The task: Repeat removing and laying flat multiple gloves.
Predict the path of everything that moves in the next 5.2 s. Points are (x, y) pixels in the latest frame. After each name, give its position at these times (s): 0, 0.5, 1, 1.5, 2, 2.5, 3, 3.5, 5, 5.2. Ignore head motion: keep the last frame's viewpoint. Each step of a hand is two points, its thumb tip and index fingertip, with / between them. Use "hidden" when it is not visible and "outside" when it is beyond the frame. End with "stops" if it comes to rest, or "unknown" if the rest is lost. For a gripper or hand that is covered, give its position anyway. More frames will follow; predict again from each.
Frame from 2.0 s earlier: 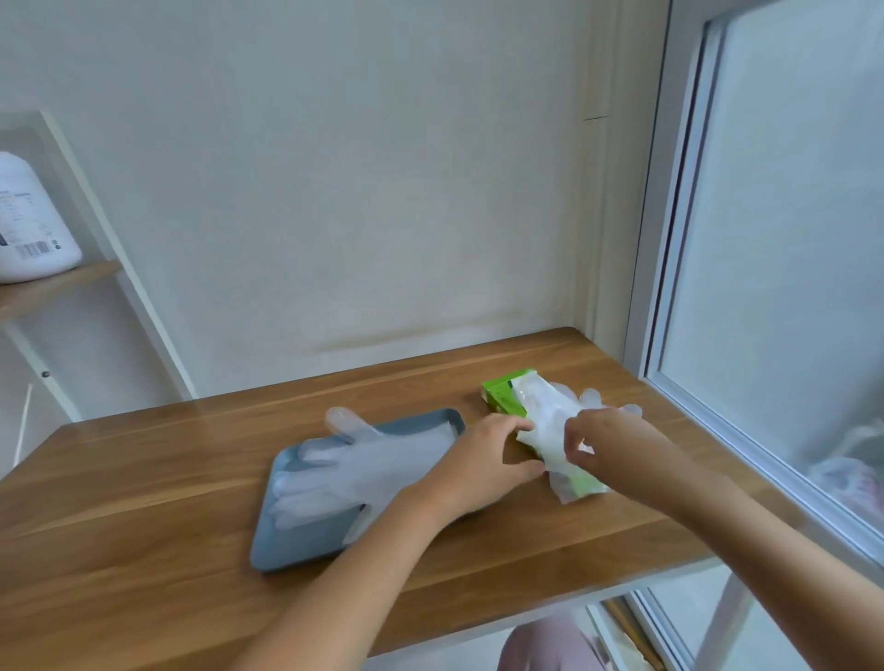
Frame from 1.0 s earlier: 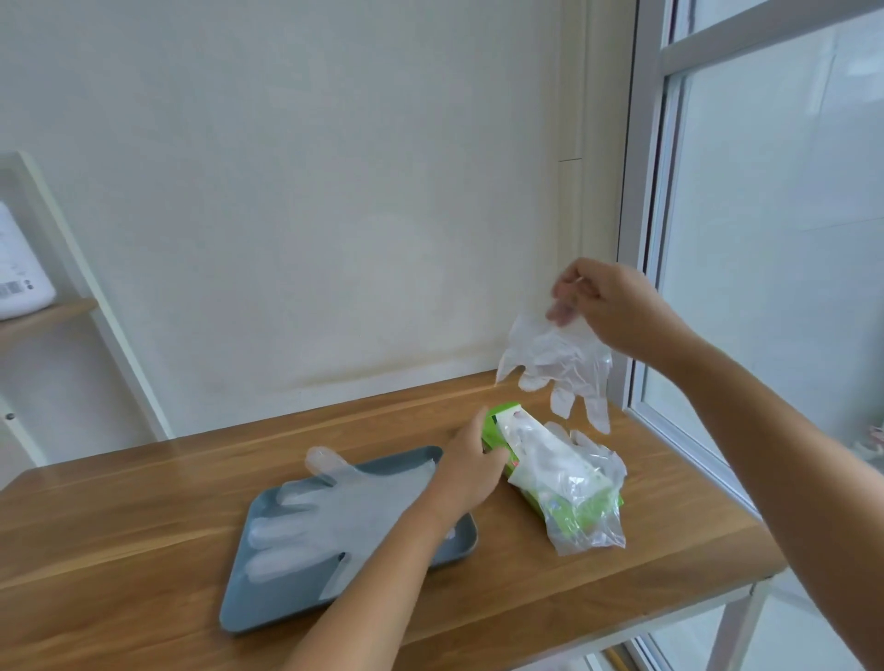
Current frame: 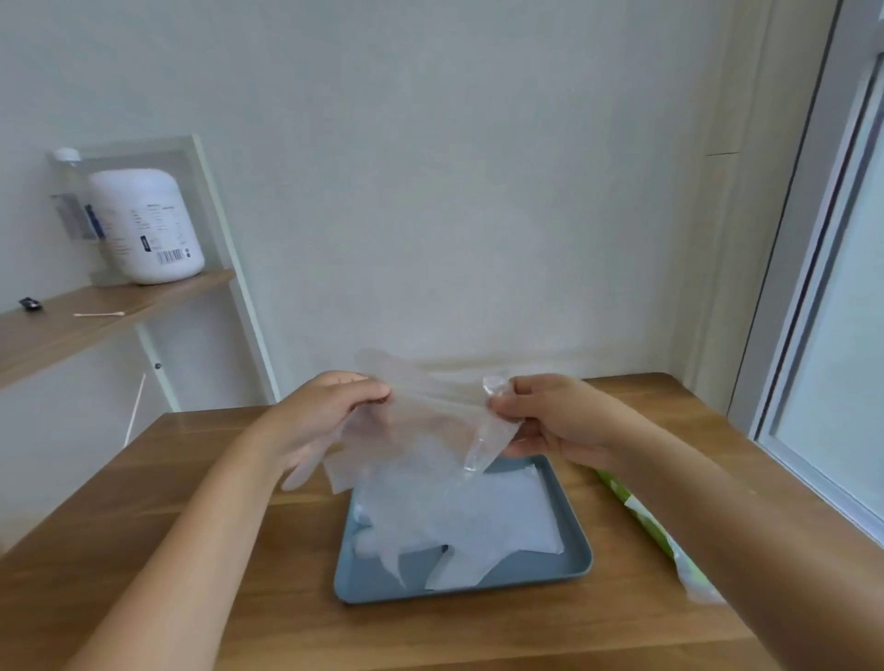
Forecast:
clear plastic glove: (414, 443) (430, 499) (452, 455) (443, 442) (460, 501) (473, 509) (457, 512) (466, 512) stops
clear plastic glove: (695, 574) (695, 574) (695, 574) (695, 574) (695, 574) (695, 574) (695, 574) (695, 574) (598, 451) (501, 438)
left hand: (389, 389)/(395, 413) (428, 454)/(415, 462) (415, 414)/(418, 412) (401, 473)/(406, 463) (367, 485)/(389, 472) (501, 537)/(472, 477) (465, 568)/(402, 476) (620, 539)/(616, 478) (519, 424)/(519, 426) (439, 393)/(444, 403)
right hand: (488, 404)/(482, 416) (499, 471)/(500, 483) (498, 445)/(500, 449) (515, 460)/(504, 453) (537, 510)/(526, 516) (546, 484)/(511, 469) (493, 547)/(496, 490) (680, 579)/(639, 518) (634, 412)/(614, 403) (553, 403)/(546, 394)

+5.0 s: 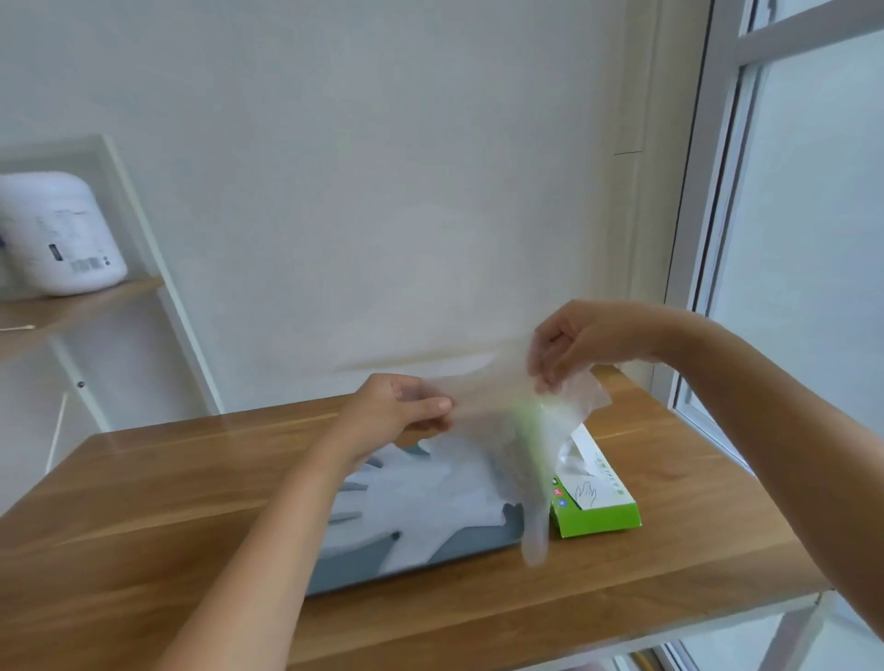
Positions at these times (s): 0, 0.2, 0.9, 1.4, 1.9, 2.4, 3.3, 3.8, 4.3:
clear plastic glove: (518, 422) (438, 421) (355, 420) (407, 485) (416, 488) (420, 495) (406, 497) (415, 509) (412, 513)
left hand: (452, 407)/(453, 408) (378, 385)/(383, 394) (326, 433)/(318, 435) (391, 527)/(390, 534) (390, 459)/(403, 450) (418, 491)/(418, 454) (394, 501)/(337, 463) (413, 519)/(401, 477) (413, 529)/(403, 480)
right hand: (552, 387)/(535, 380) (484, 385)/(477, 378) (423, 412)/(415, 413) (467, 471)/(463, 474) (485, 467)/(480, 477) (488, 484)/(485, 494) (419, 530)/(436, 465) (367, 475)/(353, 464) (362, 477)/(358, 468)

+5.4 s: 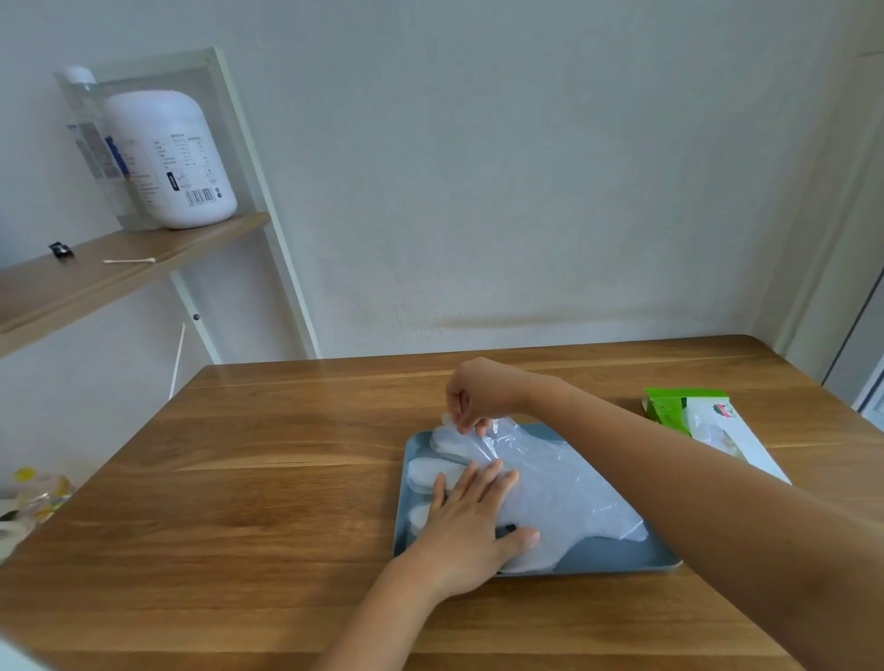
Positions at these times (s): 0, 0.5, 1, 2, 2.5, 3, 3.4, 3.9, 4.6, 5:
clear plastic glove: (532, 484) (533, 489) (542, 492) (561, 509) stops
clear plastic glove: hidden hidden hidden (731, 452) (752, 435) (821, 432) (696, 406) (584, 400) (651, 462) (586, 452)
green and white glove box: (718, 445) (718, 445) (718, 445) (752, 488) stops
left hand: (532, 526)/(517, 464) (541, 535)/(513, 463) (535, 530)/(508, 463) (762, 521)/(705, 433) (763, 523)/(704, 449) (682, 351)/(739, 405) (677, 401)/(685, 402) (586, 400)/(588, 388) (632, 407)/(586, 366) (539, 455)/(524, 457)
right hand: (463, 427)/(463, 419) (490, 425)/(476, 423) (671, 468)/(647, 445) (700, 435)/(711, 414) (729, 368)/(735, 378) (783, 267)/(793, 281) (790, 261)/(743, 287) (637, 404)/(602, 434) (591, 394)/(550, 400) (612, 357)/(613, 372)

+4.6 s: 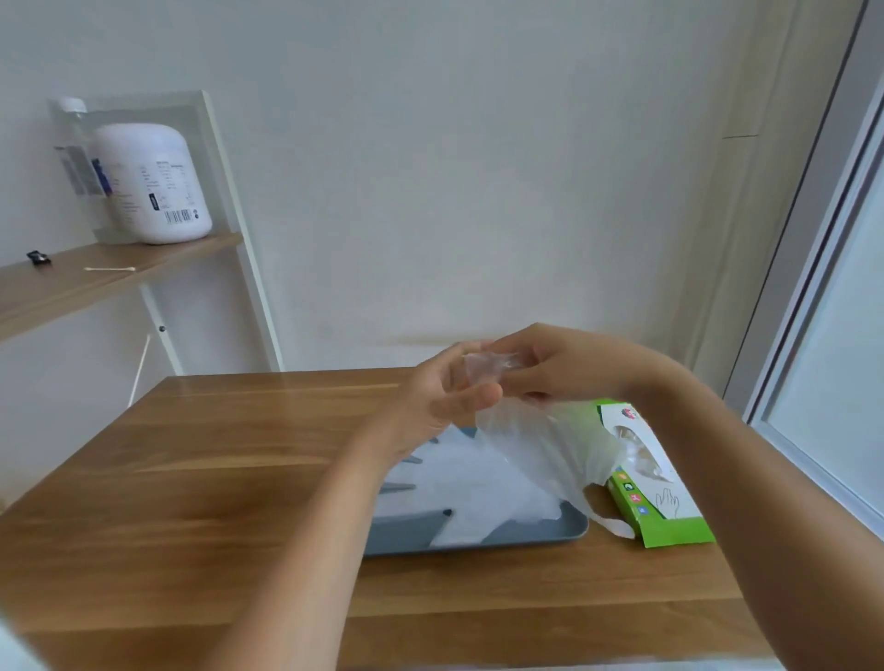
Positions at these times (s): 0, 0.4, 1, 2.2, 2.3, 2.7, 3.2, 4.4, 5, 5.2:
clear plastic glove: (541, 436) (499, 434) (449, 461) (477, 480) (477, 478) (462, 478) (450, 471) (466, 480) stops
left hand: (518, 387)/(502, 366) (459, 433)/(450, 438) (412, 430)/(399, 438) (493, 494)/(471, 444) (494, 495)/(469, 443) (469, 471)/(466, 433) (445, 426)/(431, 392) (649, 485)/(624, 435) (664, 497)/(623, 440) (664, 497)/(627, 443)
right hand: (499, 385)/(468, 389) (521, 359)/(524, 372) (497, 439)/(511, 441) (541, 440)/(544, 431) (529, 431)/(516, 419) (471, 483)/(471, 449) (467, 503)/(469, 448) (632, 464)/(627, 469) (664, 424)/(665, 430) (639, 432)/(638, 439)

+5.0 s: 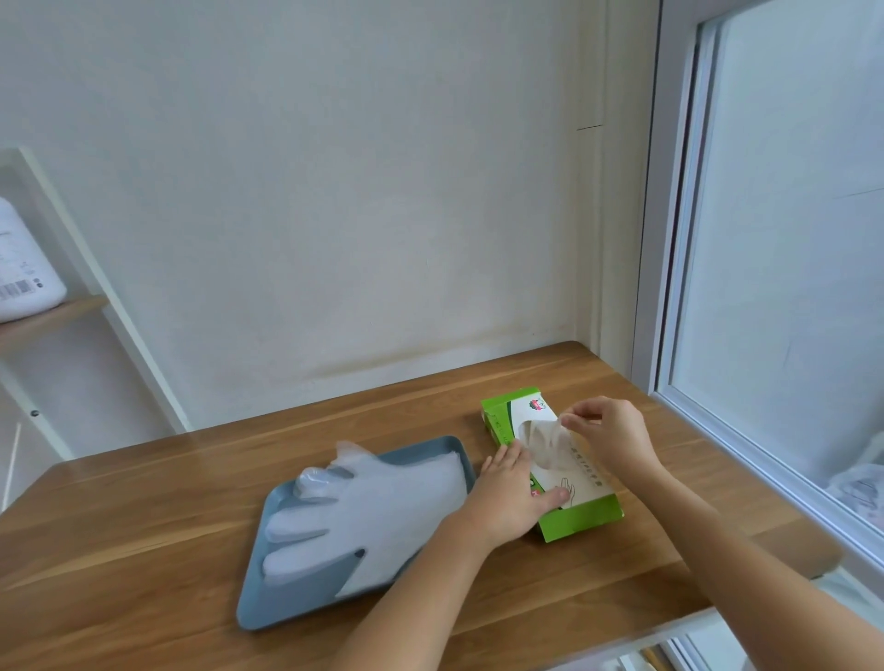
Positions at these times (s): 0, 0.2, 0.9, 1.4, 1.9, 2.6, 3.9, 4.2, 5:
clear plastic glove: (548, 443) (545, 445) (535, 446) (539, 438) (524, 427) (522, 426) (549, 426) (529, 428) (548, 442)
left hand: (567, 485)/(528, 434) (567, 485)/(533, 436) (576, 489)/(509, 416) (568, 479)/(540, 438) (561, 482)/(521, 417) (552, 474)/(531, 432) (589, 488)/(552, 434) (589, 485)/(561, 439) (581, 479)/(525, 423)
right hand: (561, 412)/(563, 418) (536, 425)/(535, 432) (553, 431)/(549, 445) (543, 431)/(545, 435) (528, 428)/(525, 436) (537, 452)/(528, 454) (571, 386)/(567, 395) (532, 436)/(534, 442) (550, 417)/(557, 424)

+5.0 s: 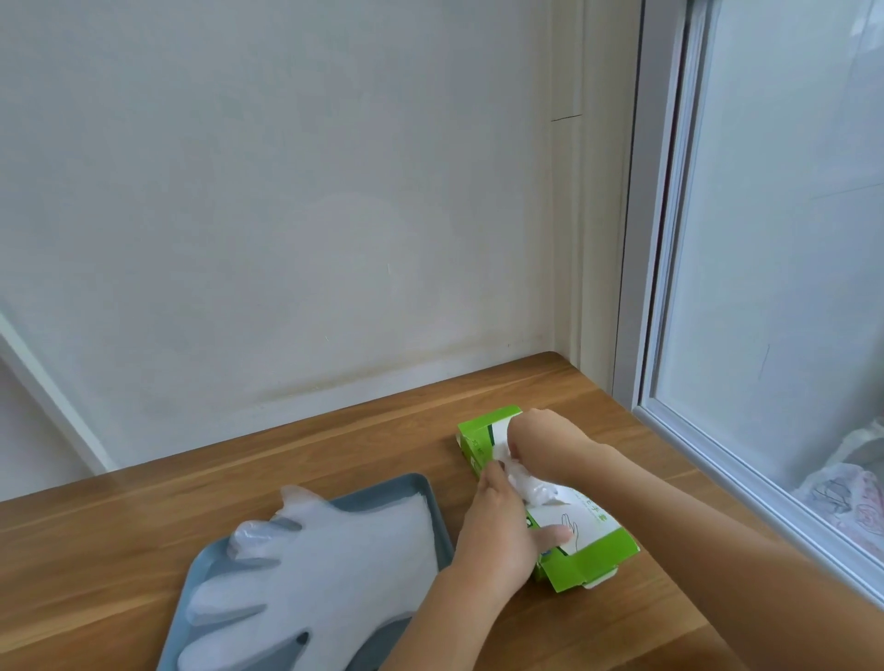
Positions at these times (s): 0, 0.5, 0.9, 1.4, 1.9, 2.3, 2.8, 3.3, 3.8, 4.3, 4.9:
clear plastic glove: (528, 480) (533, 478) (528, 479) (549, 471) (572, 488) (546, 472) (541, 470) (532, 456) (533, 448) (530, 460) (517, 463)
green and white glove box: (544, 495) (546, 495) (546, 495) (561, 498) (563, 491) (560, 492) (568, 498) (568, 498) (544, 508) (521, 498) (512, 500)
left hand: (567, 526)/(502, 456) (568, 523)/(515, 460) (571, 527)/(521, 469) (581, 597)/(544, 531) (603, 561)/(538, 474) (567, 488)/(535, 457) (515, 449)/(506, 487) (532, 491)/(531, 473) (530, 471)/(531, 489) (553, 516)/(533, 470) (573, 520)/(532, 476)
right hand: (530, 449)/(538, 460) (542, 438)/(543, 450) (526, 446)/(532, 463) (531, 481)/(519, 480) (551, 468)/(549, 472) (557, 470)/(584, 463) (548, 506)/(548, 492) (535, 480)/(551, 486) (542, 499)/(540, 491) (540, 476)/(537, 481) (522, 454)/(546, 470)

